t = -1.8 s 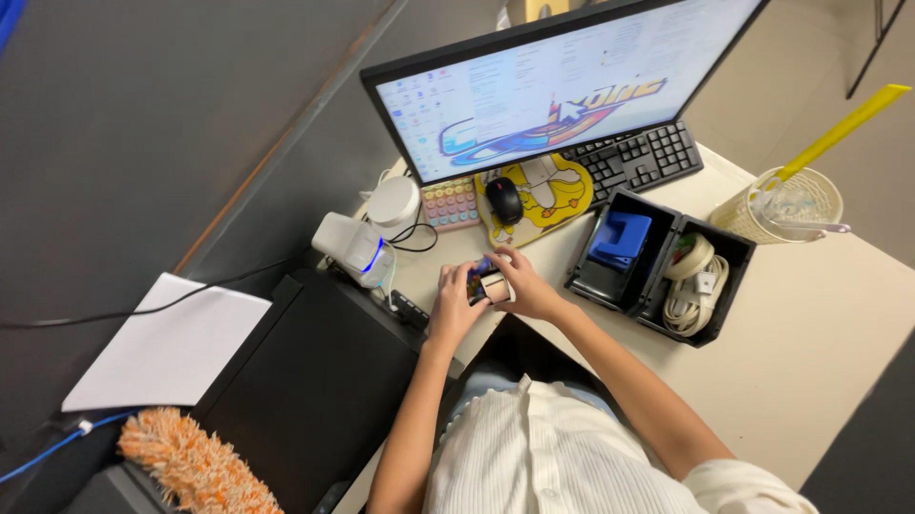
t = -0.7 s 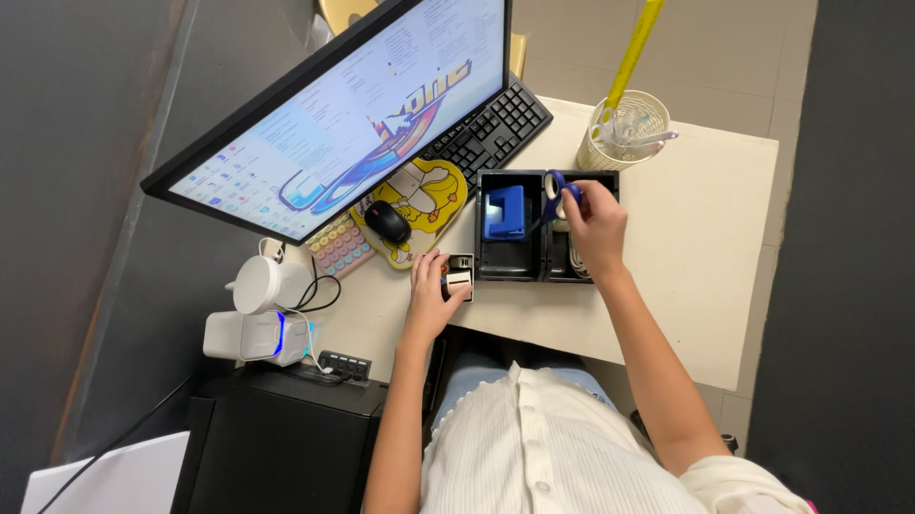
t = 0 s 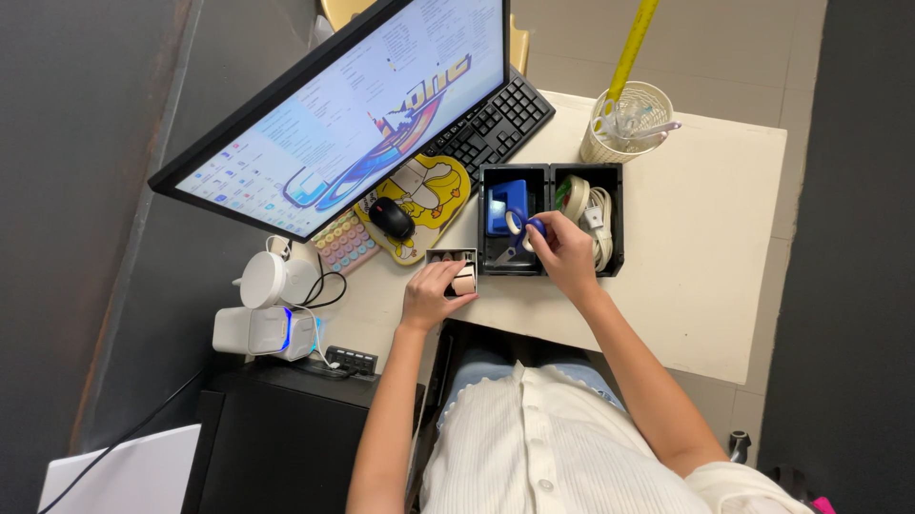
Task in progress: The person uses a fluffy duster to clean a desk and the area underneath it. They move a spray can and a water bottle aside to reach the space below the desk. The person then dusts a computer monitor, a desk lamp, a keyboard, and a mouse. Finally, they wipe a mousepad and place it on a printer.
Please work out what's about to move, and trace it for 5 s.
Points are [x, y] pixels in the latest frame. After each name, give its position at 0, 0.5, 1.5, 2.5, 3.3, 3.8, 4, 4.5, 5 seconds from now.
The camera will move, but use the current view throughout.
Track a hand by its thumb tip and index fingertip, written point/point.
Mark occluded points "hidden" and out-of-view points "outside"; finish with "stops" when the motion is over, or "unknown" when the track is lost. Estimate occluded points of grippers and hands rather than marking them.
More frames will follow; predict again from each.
blue-handled scissors: [520, 233] [540, 246] [678, 257] [721, 254] [721, 254] [721, 254] [685, 251] [708, 259] [837, 258]
small rectangular pen holder: [453, 273] [453, 264] [602, 312] [706, 289] [692, 302] [683, 296] [682, 295] [676, 292] [679, 279]
left hand: [474, 291]/[461, 260] [479, 276]/[458, 254] [632, 326]/[608, 304] [704, 325]/[692, 253] [671, 329]/[680, 275] [688, 324]/[675, 269] [686, 324]/[670, 270] [682, 318]/[672, 265] [695, 305]/[674, 250]
right hand: [530, 228]/[534, 223] [552, 245]/[557, 240] [711, 238]/[711, 240] [722, 303]/[728, 259] [699, 337]/[697, 281] [722, 279]/[712, 239] [698, 278]/[708, 238] [715, 282]/[719, 262] [866, 257]/[850, 259]

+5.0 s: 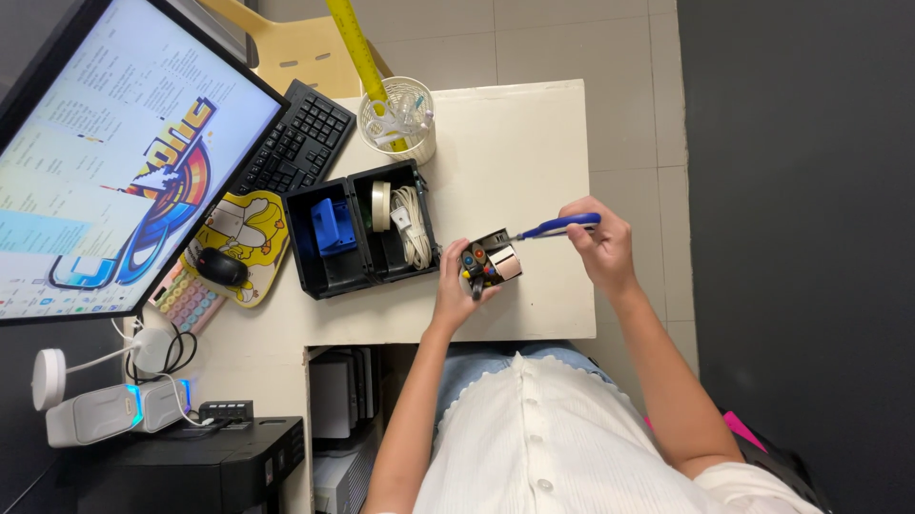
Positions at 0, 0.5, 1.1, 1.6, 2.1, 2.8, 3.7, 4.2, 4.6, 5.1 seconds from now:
blue-handled scissors: [555, 226] [502, 268] [482, 289] [485, 271] [484, 222] stops
small rectangular pen holder: [489, 261] [485, 258] [486, 258] [487, 249] [493, 210] stops
orange fluffy duster: hidden hidden hidden hidden hidden outside outside outside [219, 406] [159, 392]
left hand: [496, 287]/[460, 240] [473, 272]/[477, 250] [474, 301]/[457, 236] [488, 278]/[466, 224] [440, 254]/[428, 220] outside outside outside [142, 458]/[132, 454] [119, 402]/[33, 416]
right hand: [567, 222]/[565, 224] [498, 276]/[506, 264] [485, 303]/[470, 271] [503, 272]/[485, 219] [527, 242]/[504, 179] outside outside outside/[215, 495] [331, 377]/[326, 366] [284, 351]/[278, 346]

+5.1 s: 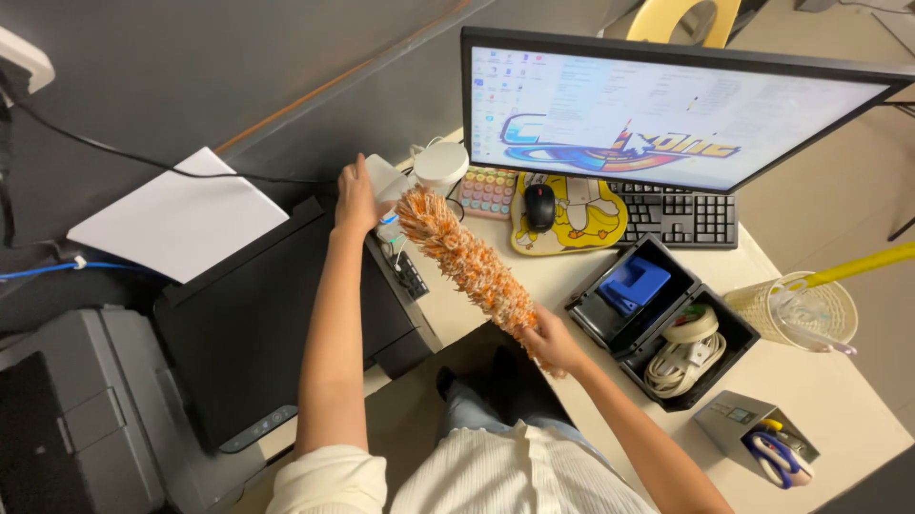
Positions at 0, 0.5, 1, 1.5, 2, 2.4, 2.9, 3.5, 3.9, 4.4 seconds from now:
orange fluffy duster: [472, 268] [418, 272] [360, 230] [387, 218] [366, 219] [395, 209] [354, 246] [398, 245] [358, 220] [392, 251]
white speaker with LED light: [383, 183] [357, 196] [329, 220] [330, 200] [338, 197] [345, 186] [343, 189] [341, 207] [342, 213] [313, 207]
white desk lamp with round head: [440, 163] [440, 163] [440, 163] [440, 163] [440, 163] [440, 163] [440, 163] [440, 163] [440, 163] [485, 160]
left hand: [393, 206]/[357, 154] [327, 192]/[323, 184] [287, 201]/[309, 190] [281, 186]/[320, 175] [310, 169]/[347, 158] [360, 200]/[328, 168] [338, 213]/[324, 171] [365, 228]/[297, 200] [369, 231]/[326, 187] [319, 239]/[280, 187]
right hand: [525, 327]/[519, 315] [494, 328]/[492, 298] [446, 301]/[439, 268] [440, 291]/[439, 263] [436, 288]/[434, 260] [453, 290]/[456, 261] [444, 316]/[438, 289] [452, 294]/[447, 269] [451, 288]/[448, 262] [445, 292]/[442, 271]

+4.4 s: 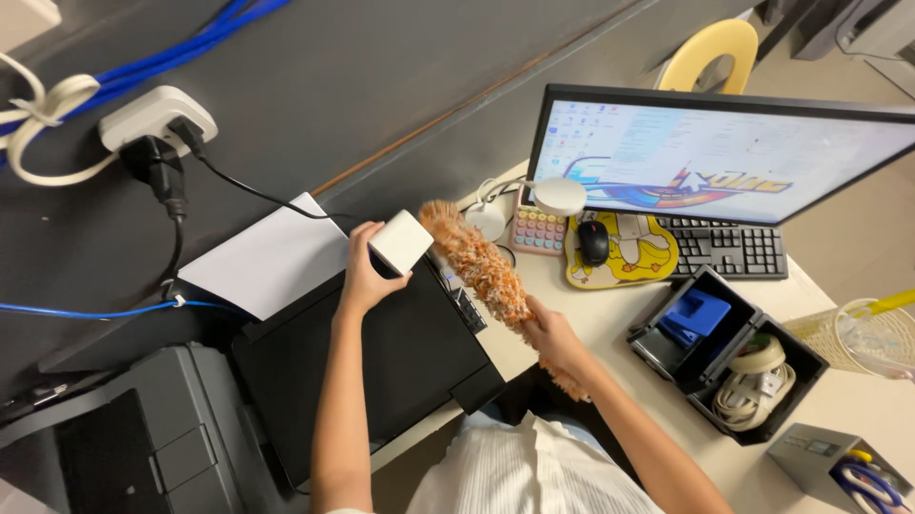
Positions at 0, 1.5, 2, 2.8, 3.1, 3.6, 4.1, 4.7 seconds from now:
orange fluffy duster: [489, 281] [535, 287] [554, 279] [517, 225] [513, 236] [536, 265] [558, 272] [574, 257]
white speaker with LED light: [400, 243] [384, 256] stops
white speaker with LED light: hidden [460, 253] [468, 245] [469, 236] [474, 234] [459, 225] [472, 209] [481, 238]
white desk lamp with round head: [558, 197] [616, 262] stops
left hand: [409, 272]/[381, 224] [472, 264]/[455, 226] [466, 269]/[449, 230] [478, 243]/[437, 229] [459, 230]/[440, 237] [436, 218]/[429, 217] [476, 215]/[440, 216] [485, 265]/[455, 228]
right hand: [526, 322]/[520, 302] [572, 335]/[570, 311] [592, 325]/[591, 303] [577, 288]/[569, 265] [553, 301]/[549, 276] [571, 290]/[556, 276] [590, 302]/[583, 269] [611, 287]/[602, 258]

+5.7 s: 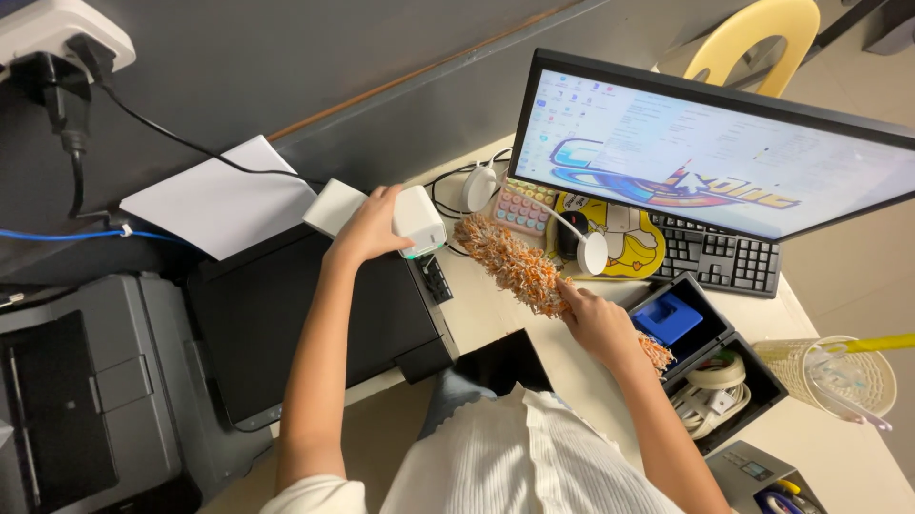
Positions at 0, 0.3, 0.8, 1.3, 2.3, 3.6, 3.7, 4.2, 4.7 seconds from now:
orange fluffy duster: [532, 278] [543, 294] [576, 317] [519, 252] [436, 160] [442, 153] [454, 144] [478, 149] [461, 165]
white speaker with LED light: [417, 220] [450, 241] [485, 244] [461, 227] [429, 186] [429, 186] [429, 186] [429, 186] [436, 196]
left hand: [412, 246]/[401, 186] [445, 254]/[421, 198] [482, 247]/[449, 221] [474, 249]/[442, 223] [452, 208]/[443, 190] [452, 211]/[435, 191] [451, 209]/[438, 188] [434, 227]/[423, 194] [453, 246]/[437, 222]
right hand: [564, 312]/[561, 281] [573, 328]/[571, 298] [606, 361]/[608, 326] [564, 303]/[562, 268] [418, 156]/[431, 160] [434, 157]/[439, 158] [442, 144]/[447, 143] [466, 160]/[470, 156] [449, 175]/[456, 174]

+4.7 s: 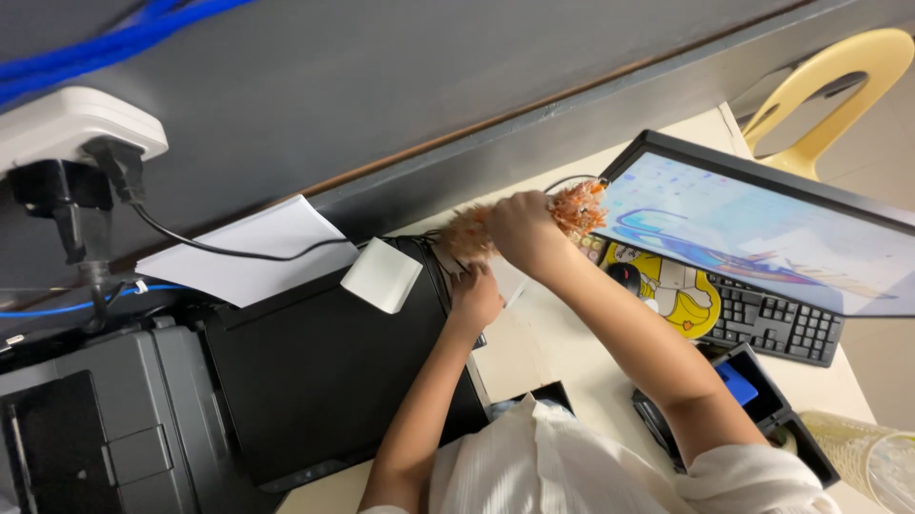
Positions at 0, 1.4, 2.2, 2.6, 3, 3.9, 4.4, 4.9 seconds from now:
orange fluffy duster: [520, 223] [613, 307] [543, 300] [558, 316] [555, 307] [569, 316] [540, 313] [555, 301]
white speaker with LED light: [382, 276] [382, 276] [382, 276] [382, 276] [382, 276] [382, 276] [398, 276] [467, 217]
white speaker with LED light: [503, 280] [486, 227] [483, 240] [488, 252] [483, 256] [476, 244] [494, 293] [494, 293]
left hand: [495, 295]/[478, 265] [477, 230]/[466, 190] [476, 243]/[479, 207] [467, 254]/[478, 225] [465, 256]/[476, 232] [461, 241]/[474, 217] [384, 298]/[422, 250] [481, 256]/[466, 188]
right hand: [507, 234]/[513, 232] [606, 310]/[593, 291] [562, 306]/[546, 284] [583, 348]/[577, 314] [586, 347]/[585, 313] [609, 377]/[613, 341] [587, 369]/[585, 334] [592, 367]/[596, 338]

